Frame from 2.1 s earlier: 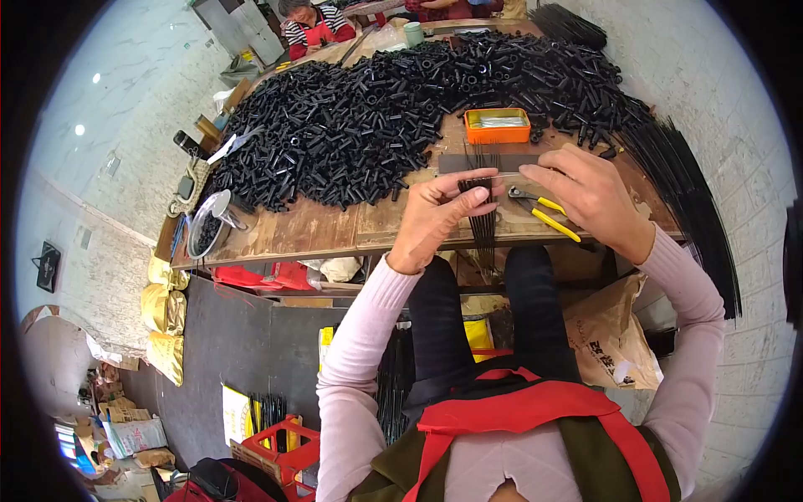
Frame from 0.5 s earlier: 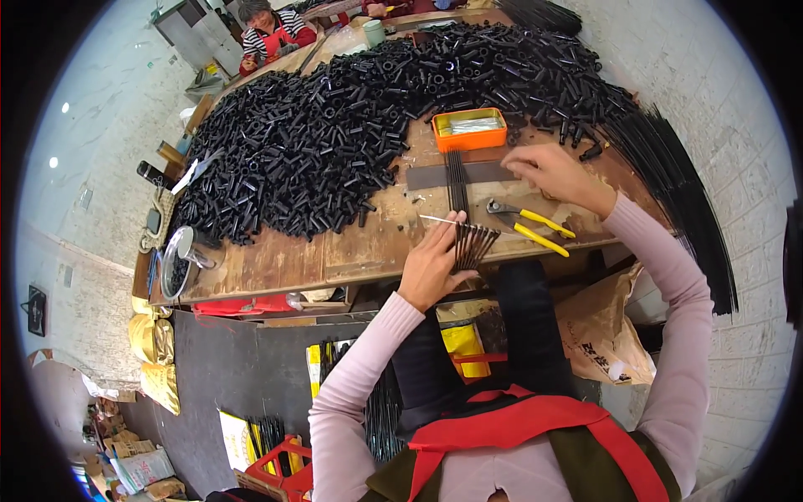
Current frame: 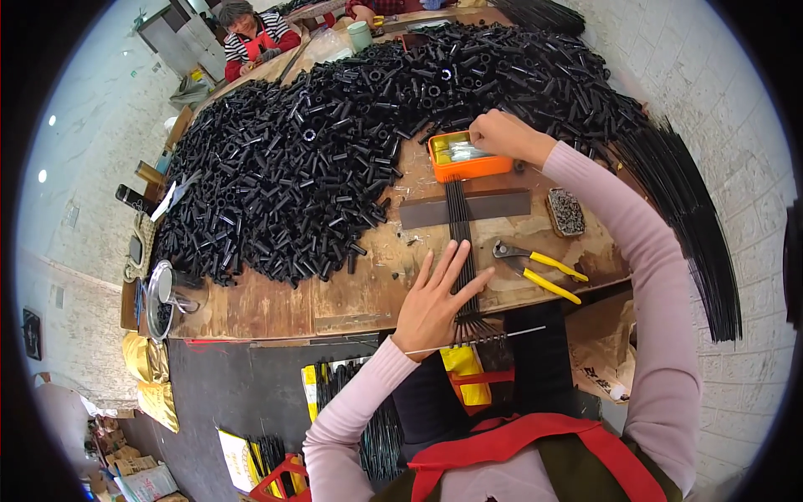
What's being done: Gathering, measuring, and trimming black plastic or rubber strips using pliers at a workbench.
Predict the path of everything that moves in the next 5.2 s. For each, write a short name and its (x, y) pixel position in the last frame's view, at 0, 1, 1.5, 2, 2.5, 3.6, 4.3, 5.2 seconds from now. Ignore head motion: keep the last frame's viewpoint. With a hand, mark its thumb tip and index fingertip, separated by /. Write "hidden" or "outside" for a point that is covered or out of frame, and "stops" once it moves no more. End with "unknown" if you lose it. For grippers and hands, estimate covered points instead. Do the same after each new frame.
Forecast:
bundle of thin black ribs: (463, 257) (463, 256) (463, 255) hidden hidden (470, 343) hidden (470, 332)
thin silver wire: (474, 341) (468, 329) (465, 322) hidden hidden (461, 474) hidden (465, 453)
right hand: (481, 141)/(479, 140) (490, 192)/(477, 180) (488, 186)/(470, 175) (482, 178)/(478, 170) (490, 174)/(483, 170) (489, 187)/(476, 181) (484, 192)/(471, 187) (517, 305)/(474, 247)

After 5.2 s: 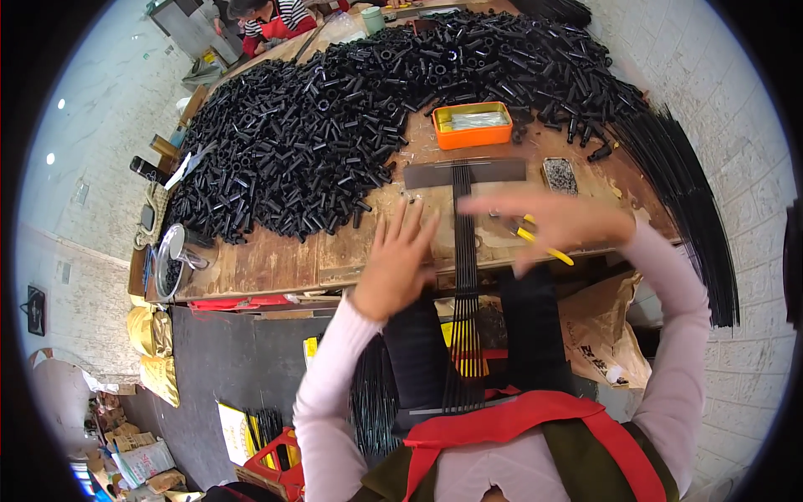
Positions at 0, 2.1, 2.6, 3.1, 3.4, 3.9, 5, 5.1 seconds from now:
bundle of thin black ribs: (465, 286) (498, 308) (489, 304) (477, 295) (478, 300) (480, 299) (492, 446) (491, 446)
thin silver wire: (457, 408) (501, 282) (482, 282) (471, 280) (472, 280) hidden (448, 386) (451, 385)
thin silver wire: (457, 163) (499, 268) (478, 274) (470, 278) hidden hidden (445, 367) (449, 367)
long black plastic sleeve: hidden hidden hidden hidden (339, 105) hidden (377, 355) (377, 354)
left hand: (437, 269)/(446, 209) (487, 371)/(490, 349) (422, 288)/(425, 276) (399, 120)/(387, 110) (368, 109)/(365, 114) (388, 140)/(382, 131) (392, 331)/(396, 315) (390, 329)/(393, 311)
right hand: (510, 261)/(471, 206) (495, 314)/(486, 325) (473, 294)/(473, 286) (461, 302)/(461, 297) (466, 298)/(466, 293) (460, 297)/(462, 292) (461, 388)/(458, 384) (461, 389)/(459, 385)

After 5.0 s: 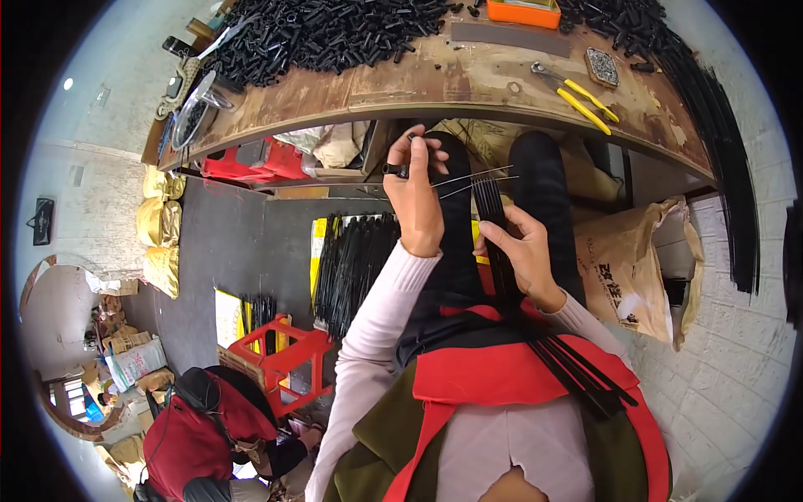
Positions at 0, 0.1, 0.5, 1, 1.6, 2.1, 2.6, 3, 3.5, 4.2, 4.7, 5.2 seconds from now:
thin silver wire: (476, 184) (480, 186) (484, 176) (499, 187) (508, 181) (513, 181) (515, 183) (506, 181) (501, 182) (497, 183) stops
thin silver wire: (473, 176) (477, 177) (483, 167) (498, 179) (507, 173) (512, 174) (514, 174) (505, 174) (500, 175) (497, 174) stops
long black plastic sleeve: (395, 169) (396, 166) (393, 172) (417, 193) (435, 188) (444, 184) (435, 186) (434, 184) (431, 182) (422, 195) (424, 198) (430, 197)
short black plastic sleeve: (415, 136) (412, 131) (397, 135) (442, 169) (467, 169) (473, 166) (471, 169) (468, 170) (468, 166) (473, 172) stops
left hand: (417, 140)/(424, 131) (416, 134)/(422, 124) (404, 137)/(406, 126) (446, 174)/(448, 168) (466, 175)/(469, 172) (471, 172)/(477, 169) (470, 178)/(471, 175) (465, 173)/(472, 172) (465, 172)/(468, 170) (458, 184)/(467, 173) (467, 188)/(466, 170) (468, 188)/(467, 168)
right hand: (483, 225)/(479, 224) (483, 227)/(480, 226) (484, 218)/(483, 220) (494, 229)/(494, 228) (502, 224)/(501, 222) (503, 223)/(504, 223) (500, 227)/(501, 226) (496, 227)/(496, 224) (493, 227)/(491, 224) (488, 226)/(488, 223) (492, 216)/(487, 209) (493, 215)/(486, 209)

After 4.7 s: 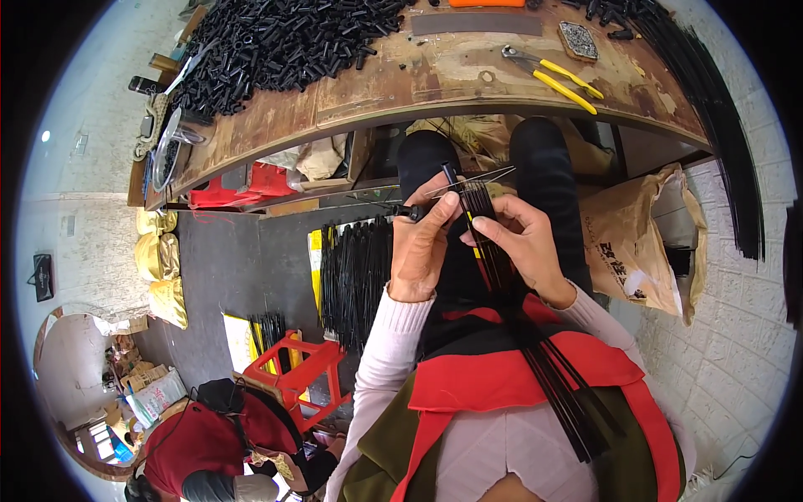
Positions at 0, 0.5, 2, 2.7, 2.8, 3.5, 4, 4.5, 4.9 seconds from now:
long black plastic sleeve: (408, 212) (414, 209) (440, 143) (448, 139) (452, 142) (451, 153) (442, 157) (447, 161) (446, 162)
short black plastic sleeve: (452, 177) (455, 176) (465, 185) (463, 175) (466, 177) (464, 183) (457, 187) (461, 191) (463, 193)
left hand: (450, 196)/(448, 175) (452, 196)/(449, 172) (466, 133)/(488, 132) (459, 157)/(449, 140) (457, 159)/(451, 141) (459, 198)/(437, 153) (453, 196)/(420, 151) (452, 200)/(440, 150) (457, 200)/(441, 144)
right hand: (481, 221)/(475, 214) (482, 221)/(474, 214) (482, 220)/(466, 206) stops

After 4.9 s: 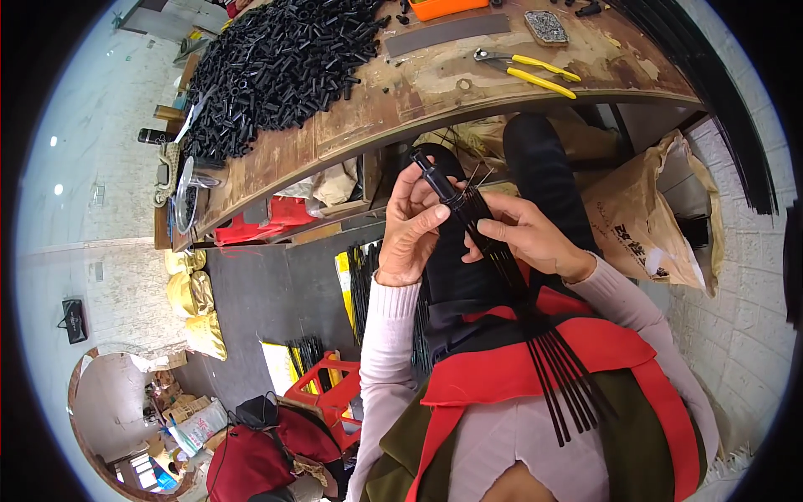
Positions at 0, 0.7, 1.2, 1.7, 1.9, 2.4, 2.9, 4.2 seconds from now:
bundle of thin black ribs: (522, 301) (456, 240) (419, 218) (417, 216) (412, 222) (398, 178) (400, 190) (402, 200)
thin silver wire: (470, 191) (453, 186) (430, 177) (429, 175) (423, 178) (433, 151) hidden (430, 164)
thin silver wire: (465, 187) (447, 181) (427, 173) (425, 172) (420, 177) (430, 147) hidden (428, 159)
long black plastic sleeve: (433, 176) (408, 172) (386, 165) (385, 168) (384, 167) (395, 123) (401, 131) (392, 150)
left hand: (447, 210)/(427, 159) (426, 209)/(414, 183) (409, 207)/(400, 173) (409, 205)/(402, 172) (410, 204)/(405, 169) (433, 165)/(422, 151) (437, 178)/(430, 162) (440, 178)/(434, 169)
right hand: (480, 226)/(458, 215) (458, 219)/(441, 204) (442, 213)/(435, 204) (440, 210)/(431, 204) (441, 207)/(430, 202) (442, 186)/(436, 173) (444, 188)/(446, 174) (444, 194)/(444, 188)

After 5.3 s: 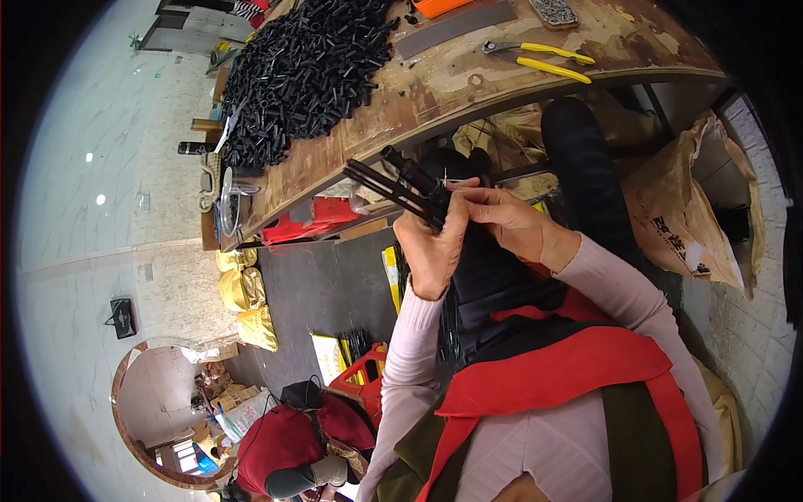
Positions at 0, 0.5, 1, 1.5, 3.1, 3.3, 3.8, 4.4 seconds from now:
bundle of thin black ribs: (424, 211) (455, 181) (464, 185) (467, 223) (469, 209) (470, 222) (476, 204) (469, 201)
thin silver wire: (445, 181) (480, 159) (484, 172) (491, 201) (492, 189) (493, 187) (495, 183) hidden
thin silver wire: (444, 177) (479, 155) (483, 169) (490, 197) (490, 185) (491, 183) (493, 179) hidden
long black plastic sleeve: (408, 169) (449, 145) (447, 145) (454, 174) (463, 160) (471, 175) (469, 152) (461, 145)
yellow-handled pliers: (534, 58) (534, 58) (578, 117) (547, 207) (558, 209) (558, 225) (559, 194) (524, 146)
left hand: (458, 195)/(463, 191) (486, 175)/(499, 174) (492, 179)/(490, 170) (490, 219)/(503, 178) (490, 206)/(513, 185) (487, 221)/(508, 226) (497, 193)/(504, 200) (484, 181)/(493, 196)
right hand: (465, 204)/(441, 199) (555, 99)/(553, 75) (563, 123)/(556, 127) (560, 201)/(522, 164) (561, 207)/(579, 207) (555, 206)/(591, 271) (539, 195)/(597, 221) (561, 136)/(495, 112)

